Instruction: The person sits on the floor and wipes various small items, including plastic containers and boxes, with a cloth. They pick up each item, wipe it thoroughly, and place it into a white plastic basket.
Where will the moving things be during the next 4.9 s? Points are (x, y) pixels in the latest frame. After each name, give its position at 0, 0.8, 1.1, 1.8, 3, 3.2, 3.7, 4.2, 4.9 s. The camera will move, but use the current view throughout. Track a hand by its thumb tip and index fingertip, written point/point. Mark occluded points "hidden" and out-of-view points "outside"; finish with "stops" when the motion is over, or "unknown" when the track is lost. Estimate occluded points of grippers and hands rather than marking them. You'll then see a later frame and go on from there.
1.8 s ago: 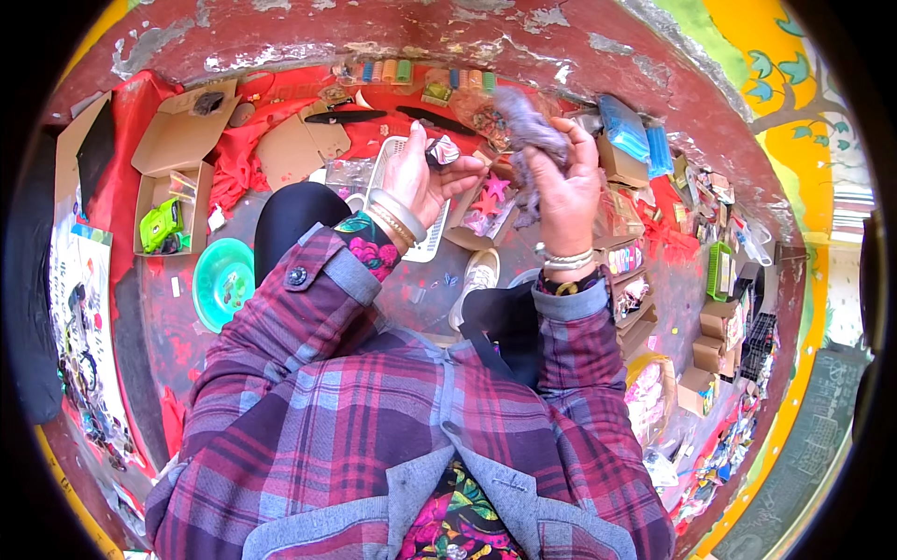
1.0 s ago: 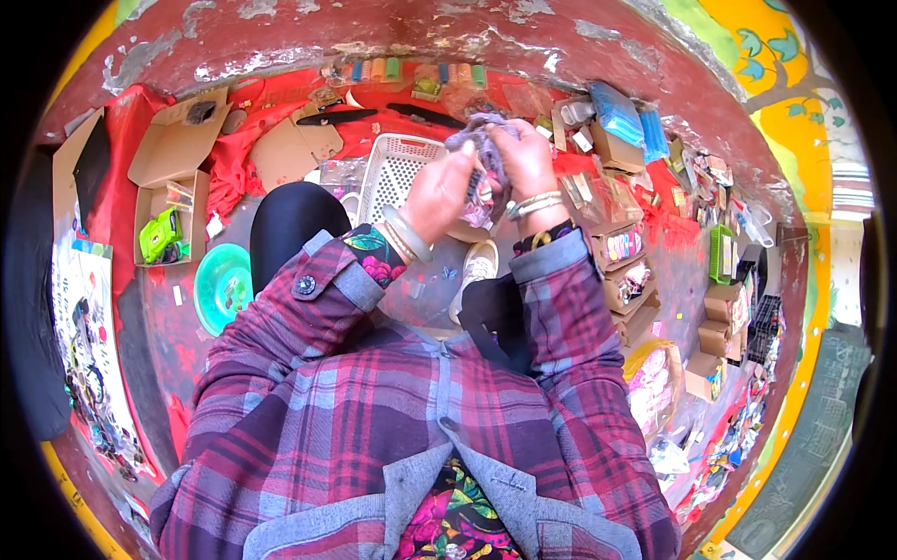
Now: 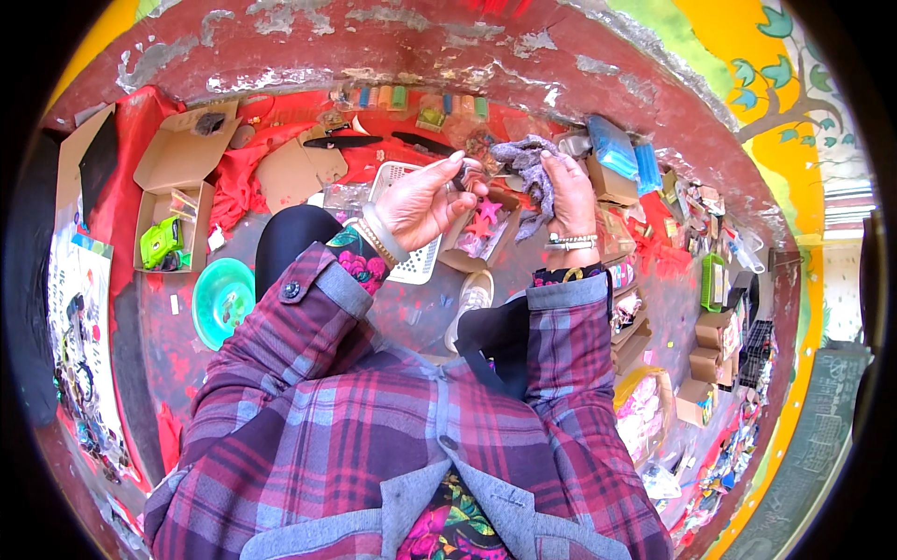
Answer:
purple-grey cloth: (528, 171) (518, 210) (482, 213) hidden (513, 369) (509, 359) (514, 362) (586, 334) (539, 200)
pink and black hair clip: (469, 174) (440, 159) hidden hidden hidden hidden hidden hidden hidden
wrapped white card with round ornament: hidden hidden hidden hidden hidden hidden hidden (590, 287) (481, 185)
left hand: (444, 148)/(472, 166) (427, 140)/(454, 159) (476, 163)/(488, 167) (428, 144)/(457, 164) (443, 173)/(454, 183) (451, 182)/(460, 192) (457, 186)/(466, 196) (483, 200)/(497, 211) (462, 164)/(496, 159)
right hand: (547, 152)/(538, 150) (529, 164)/(524, 172) (479, 190)/(483, 169) (519, 207)/(525, 203) (522, 352)/(528, 342) (512, 342)/(530, 330) (524, 349)/(528, 351) (602, 312)/(610, 299) (559, 192)/(557, 169)

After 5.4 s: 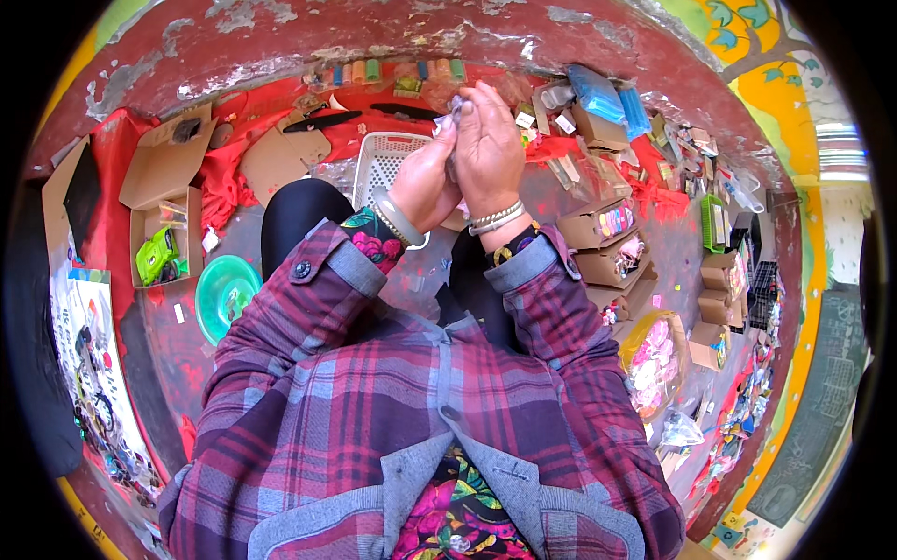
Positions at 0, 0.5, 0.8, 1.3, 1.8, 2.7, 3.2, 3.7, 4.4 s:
purple-grey cloth: (450, 120) (517, 154) (497, 175) (493, 155) (490, 135) (498, 178) hidden hidden (575, 281)
wrapped white card with round ornament: (466, 132) (468, 132) (448, 117) (449, 128) (484, 155) (481, 160) hidden hidden (500, 197)
left hand: (446, 124)/(476, 117) (427, 106)/(470, 98) (412, 102)/(447, 90) (432, 112)/(455, 106) (461, 129)/(491, 123) (401, 104)/(444, 112) (395, 109)/(435, 117) (409, 116)/(442, 124) (429, 126)/(453, 133)
right hand: (467, 106)/(470, 93) (524, 119)/(514, 114) (493, 128)/(480, 124) (464, 154)/(467, 145) (513, 120)/(515, 107) (510, 172)/(506, 169) (470, 198)/(470, 197) (461, 200)/(463, 202) (562, 257)/(565, 258)

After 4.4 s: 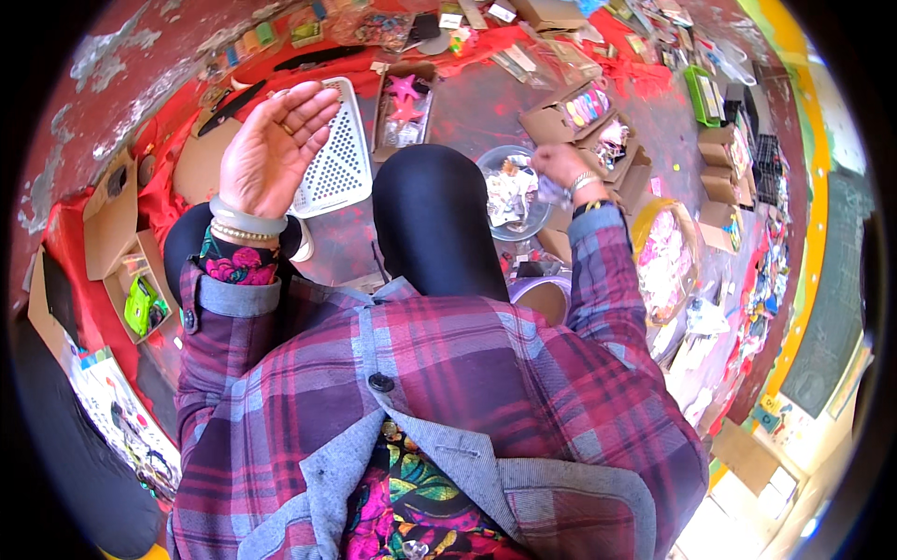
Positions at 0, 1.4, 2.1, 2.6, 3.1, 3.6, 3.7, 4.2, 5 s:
purple-grey cloth: (552, 190) (487, 93) (304, 120) (435, 104) (454, 58) (492, 74) (478, 71) (464, 61) (386, 94)
white flower-shaped card: hidden (397, 69) (417, 71) (432, 72) (419, 50) (300, 87) (281, 95) stops
blue decorated hair clip: hidden (366, 69) hidden hidden hidden (401, 64) (386, 64) (332, 64) (261, 58)
left hand: (278, 92)/(318, 82) (294, 74)/(362, 45) (297, 83)/(333, 51) (311, 85)/(358, 52) (315, 53)/(358, 39) (205, 76)/(240, 58) (275, 71)/(294, 40) (312, 68)/(321, 55) (236, 75)/(246, 54)
right hand: (531, 166)/(535, 166) (436, 137)/(406, 107) (303, 75)/(306, 43) (403, 34)/(388, 31) (457, 16)/(420, 17) (508, 18)/(487, 9) (500, 17)/(476, 7) (483, 7)/(446, 4) (387, 50)/(368, 46)

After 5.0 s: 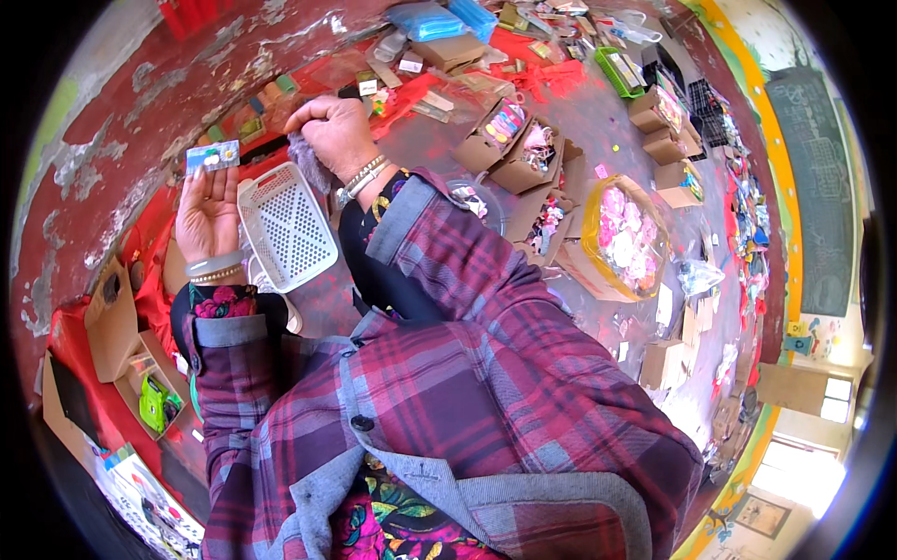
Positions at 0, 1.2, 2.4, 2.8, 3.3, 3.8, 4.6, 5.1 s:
purple-grey cloth: (310, 162) (526, 285) hidden hidden (492, 189) (317, 209) (336, 188) (336, 189)
blue decorated hair clip: (213, 157) (542, 248) hidden hidden hidden hidden hidden hidden
clear bag with cream flower accessory: hidden hidden hidden hidden (474, 138) (246, 152) (278, 159) (249, 171)
left hand: (198, 173)/(202, 156) (258, 159)/(280, 145) (257, 181)/(274, 173) (257, 182)/(276, 173) (266, 174)/(286, 164) (206, 173)/(221, 149) (228, 170)/(248, 159) (195, 178)/(220, 173)
right hand: (301, 129)/(287, 129) (542, 258)/(537, 259) (441, 228)/(451, 206) (454, 225)/(462, 216) (497, 142)/(488, 152) (284, 154)/(280, 153) (318, 133)/(315, 146) (300, 141)/(295, 141)

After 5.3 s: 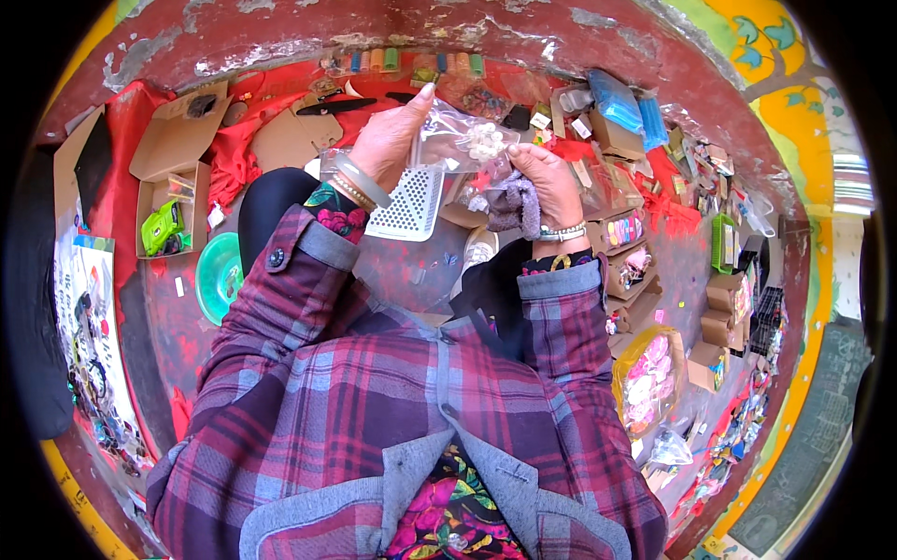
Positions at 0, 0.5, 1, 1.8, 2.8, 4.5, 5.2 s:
purple-grey cloth: (514, 206) (518, 195) (494, 191) (447, 186) (480, 189) (462, 200) (581, 314)
clear bag with cream flower accessory: (468, 141) (482, 132) (462, 134) (516, 149) (510, 118) (488, 161) (499, 174)
left hand: (426, 93)/(449, 112) (448, 127)/(457, 131) (431, 108)/(457, 116) (450, 138)/(474, 138) (428, 101)/(431, 81) (395, 95)/(426, 99) (413, 110)/(439, 116)
right hand: (513, 146)/(502, 150) (524, 147)/(516, 153) (484, 171)/(485, 160) (454, 150)/(459, 121) (495, 138)/(495, 131) (471, 180)/(470, 174) (582, 288)/(575, 287)

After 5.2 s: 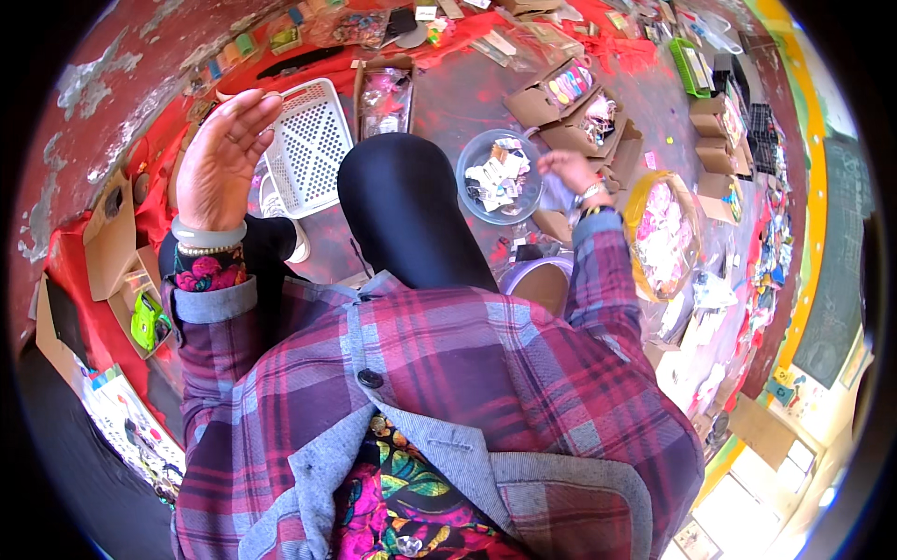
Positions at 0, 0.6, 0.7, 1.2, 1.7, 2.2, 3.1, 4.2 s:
purple-grey cloth: (558, 193) (524, 198) (519, 199) (497, 203) (492, 135) (407, 82) (338, 94) (372, 71)
small black hair claw: hidden hidden hidden hidden (461, 88) (312, 81) hidden (293, 88)
left hand: (220, 112)/(256, 93) (261, 104)/(291, 94) (260, 104)/(290, 96) (264, 104)/(295, 95) (341, 103)/(368, 79) (298, 86)/(309, 53) (328, 115)/(342, 82) (274, 93)/(294, 64)
right hand: (547, 165)/(539, 166) (476, 196)/(477, 174) (477, 192)/(473, 177) (500, 183)/(510, 177) (475, 107)/(473, 78) outside/(395, 6) (331, 56)/(332, 42) (401, 11)/(383, 14)

